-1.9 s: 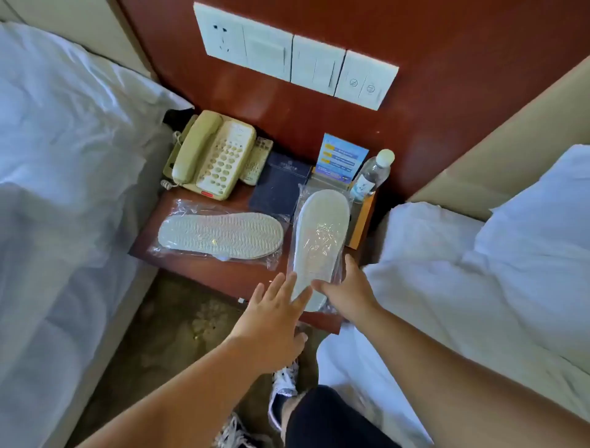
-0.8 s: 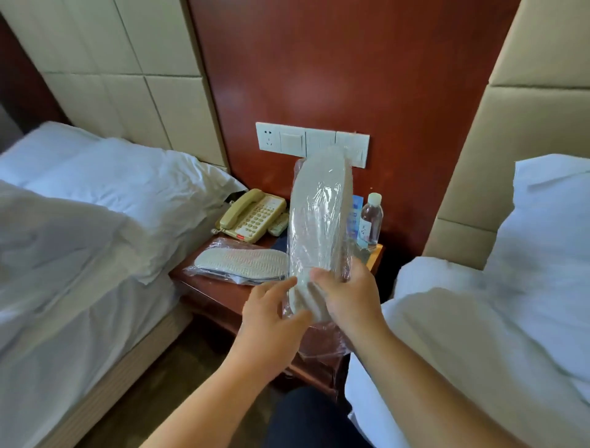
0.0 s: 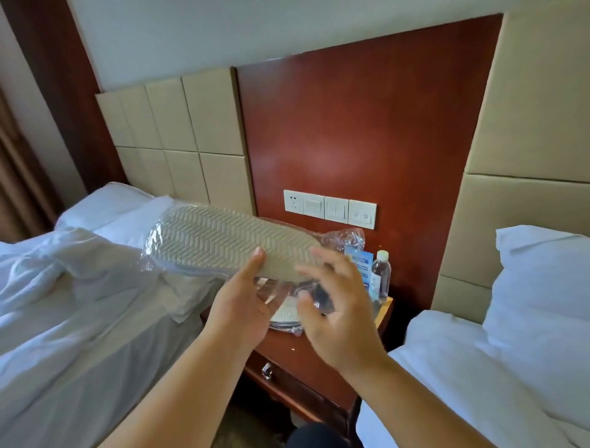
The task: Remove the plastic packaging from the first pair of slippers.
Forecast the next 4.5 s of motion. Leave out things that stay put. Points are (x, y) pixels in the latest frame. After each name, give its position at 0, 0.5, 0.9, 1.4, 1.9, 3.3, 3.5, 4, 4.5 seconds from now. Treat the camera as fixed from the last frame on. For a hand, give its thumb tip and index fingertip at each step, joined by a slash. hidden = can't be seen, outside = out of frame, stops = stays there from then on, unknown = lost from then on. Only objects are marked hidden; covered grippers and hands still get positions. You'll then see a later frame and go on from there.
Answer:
pair of plain white slippers: (238, 244) (235, 245) (218, 255) (222, 260) (238, 276) (257, 298) (265, 296) (271, 317) (318, 322)
clear plastic slipper bag: (254, 245) (253, 250) (237, 263) (234, 268) (214, 274) (178, 281) (180, 279) (188, 266) (242, 266)
left hand: (268, 251)/(274, 259) (267, 264)/(267, 263) (250, 262)/(254, 262) (240, 263)/(248, 257) (227, 270)/(224, 262) (229, 277)/(222, 278) (220, 270)/(221, 277) (262, 298)/(245, 294) (278, 290)/(264, 294)
right hand: (302, 290)/(295, 266) (338, 245)/(332, 246) (301, 294)/(304, 277) (306, 279)/(305, 256) (297, 296)/(296, 263) (296, 321)/(294, 282) (302, 318)/(302, 281) (279, 373)/(301, 299) (332, 365)/(334, 305)

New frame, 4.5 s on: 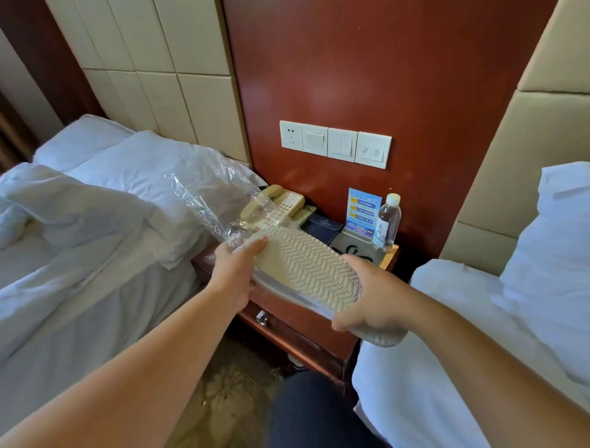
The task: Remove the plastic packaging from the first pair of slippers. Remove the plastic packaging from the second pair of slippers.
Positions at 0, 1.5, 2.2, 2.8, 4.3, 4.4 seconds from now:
pair of plain white slippers: (315, 277) (347, 280) (349, 285) stops
clear plastic slipper bag: (226, 211) (319, 314) stops
clear plastic slipper bag: (252, 294) (252, 294) (213, 223) (172, 203) hidden hidden
white slipper with dark trim: (251, 290) (251, 290) (213, 221) (174, 204) hidden hidden
white slipper with dark trim: hidden (258, 269) (258, 269) (253, 234) (197, 291) (193, 294)
left hand: (268, 239)/(254, 242) (293, 298)/(275, 280) (221, 300)/(212, 288) (212, 267)/(205, 258) (145, 325)/(176, 288) (135, 330)/(171, 294)
right hand: (330, 327)/(335, 257) (327, 294)/(365, 272) (275, 272)/(296, 242) (253, 267)/(269, 235) (201, 101)/(202, 118) (195, 99)/(212, 111)

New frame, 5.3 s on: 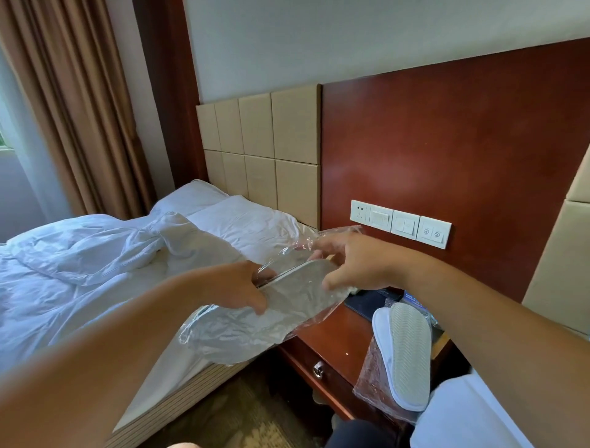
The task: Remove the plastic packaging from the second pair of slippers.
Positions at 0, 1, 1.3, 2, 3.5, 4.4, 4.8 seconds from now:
clear plastic slipper bag: (269, 303) (275, 246) (285, 251) (274, 244) (247, 225) (296, 262) (316, 287)
white slipper with dark trim: (265, 309) (270, 237) (272, 237) (279, 245) (297, 263) (353, 294) (399, 307)
white slipper with dark trim: (265, 309) (264, 258) (267, 259) (272, 265) (289, 284) (343, 323) (395, 345)
left hand: (262, 312)/(278, 298) (259, 230)/(254, 231) (262, 230)/(255, 227) (241, 221)/(233, 217) (284, 247)/(270, 249) (310, 281)/(296, 284) (327, 304)/(321, 305)
right hand: (321, 284)/(298, 251) (335, 256)/(319, 245) (322, 269)/(310, 250) (339, 238)/(325, 242) (324, 294)/(325, 250) (380, 312)/(373, 295) (427, 325)/(415, 309)

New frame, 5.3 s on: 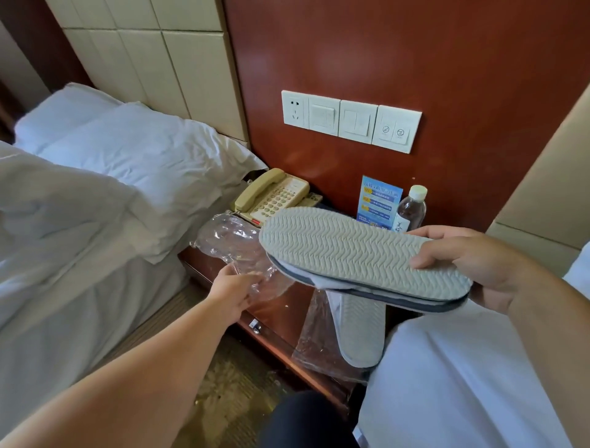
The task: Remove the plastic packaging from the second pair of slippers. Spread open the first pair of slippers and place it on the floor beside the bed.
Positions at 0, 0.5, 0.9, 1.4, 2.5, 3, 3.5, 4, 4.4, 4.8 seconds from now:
clear plastic slipper bag: (240, 254) outside stops
white slipper with dark trim: (363, 254) (293, 229) (193, 217) (111, 198) (150, 235) outside (66, 216) (25, 214) (0, 211) outside
white slipper with dark trim: (363, 285) (290, 246) (170, 237) (79, 220) outside outside (139, 128) (120, 138) (104, 189) (41, 213)
left hand: (266, 277)/(254, 266) (255, 239)/(255, 238) (216, 245)/(236, 243) (109, 270)/(133, 223) outside outside/(65, 228) (80, 290)/(101, 222) (48, 222)/(77, 192) outside/(7, 193) outside
right hand: (413, 271)/(394, 250) (317, 253)/(330, 224) (207, 312)/(206, 244) (145, 313)/(140, 194) (148, 236)/(118, 199) outside (91, 217)/(66, 198) (60, 244)/(19, 195) (10, 237)/(37, 151) (80, 261)/(77, 151)

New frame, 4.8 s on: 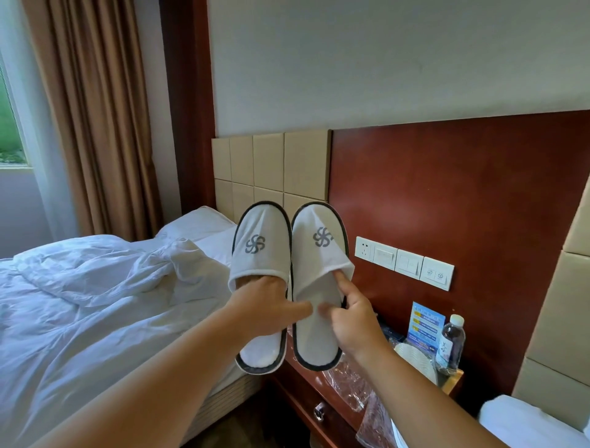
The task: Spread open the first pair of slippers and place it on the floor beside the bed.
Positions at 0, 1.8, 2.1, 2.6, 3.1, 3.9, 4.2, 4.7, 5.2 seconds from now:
white slipper with dark trim: (261, 285) (254, 305) (251, 301) (241, 282) (261, 302) (264, 315) (270, 315) (274, 305) (267, 302)
white slipper with dark trim: (319, 283) (317, 302) (319, 299) (317, 285) (317, 294) (305, 266) (311, 264) (304, 252) (294, 243)
left hand: (311, 304)/(279, 302) (293, 301)/(268, 310) (257, 322)/(260, 295) (251, 316)/(250, 287) (282, 327)/(274, 311) (220, 229)/(217, 261) (233, 229)/(226, 253) (223, 219)/(226, 246) (209, 217)/(216, 239)
right hand: (318, 302)/(327, 266) (300, 293)/(302, 303) (310, 298)/(312, 303) (301, 297)/(312, 284) (261, 302)/(289, 268) (270, 282)/(270, 256) (281, 282)/(279, 255) (290, 262)/(284, 253) (274, 255)/(266, 237)

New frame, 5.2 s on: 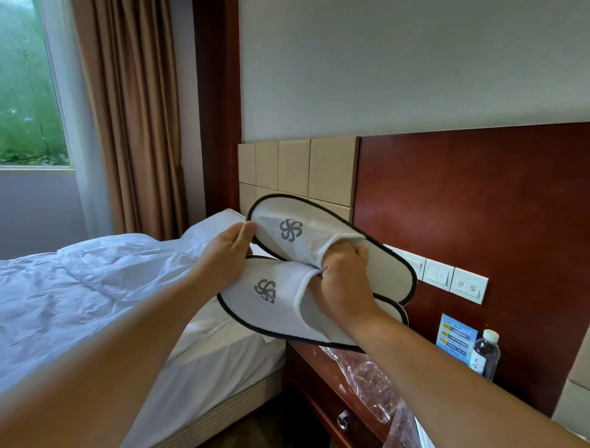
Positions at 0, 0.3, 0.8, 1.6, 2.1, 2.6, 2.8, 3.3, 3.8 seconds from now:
white slipper with dark trim: (304, 306) (304, 309) (300, 305) (184, 331) (151, 316) (144, 284) (134, 295) (94, 392) outside
white slipper with dark trim: (332, 249) (327, 250) (317, 236) (214, 249) (184, 243) (133, 227) (118, 239) (12, 374) outside
left hand: (250, 221)/(255, 242) (246, 232)/(246, 253) (224, 232)/(233, 260) (114, 239)/(128, 266) (77, 227)/(86, 254) (20, 232)/(31, 267) outside/(8, 297) outside/(12, 327) outside
right hand: (313, 260)/(306, 242) (309, 267)/(300, 258) (303, 253)/(294, 263) (152, 288)/(151, 289) (134, 268)/(126, 262) (158, 239)/(155, 243) (142, 251)/(131, 261) (84, 348)/(58, 372) outside

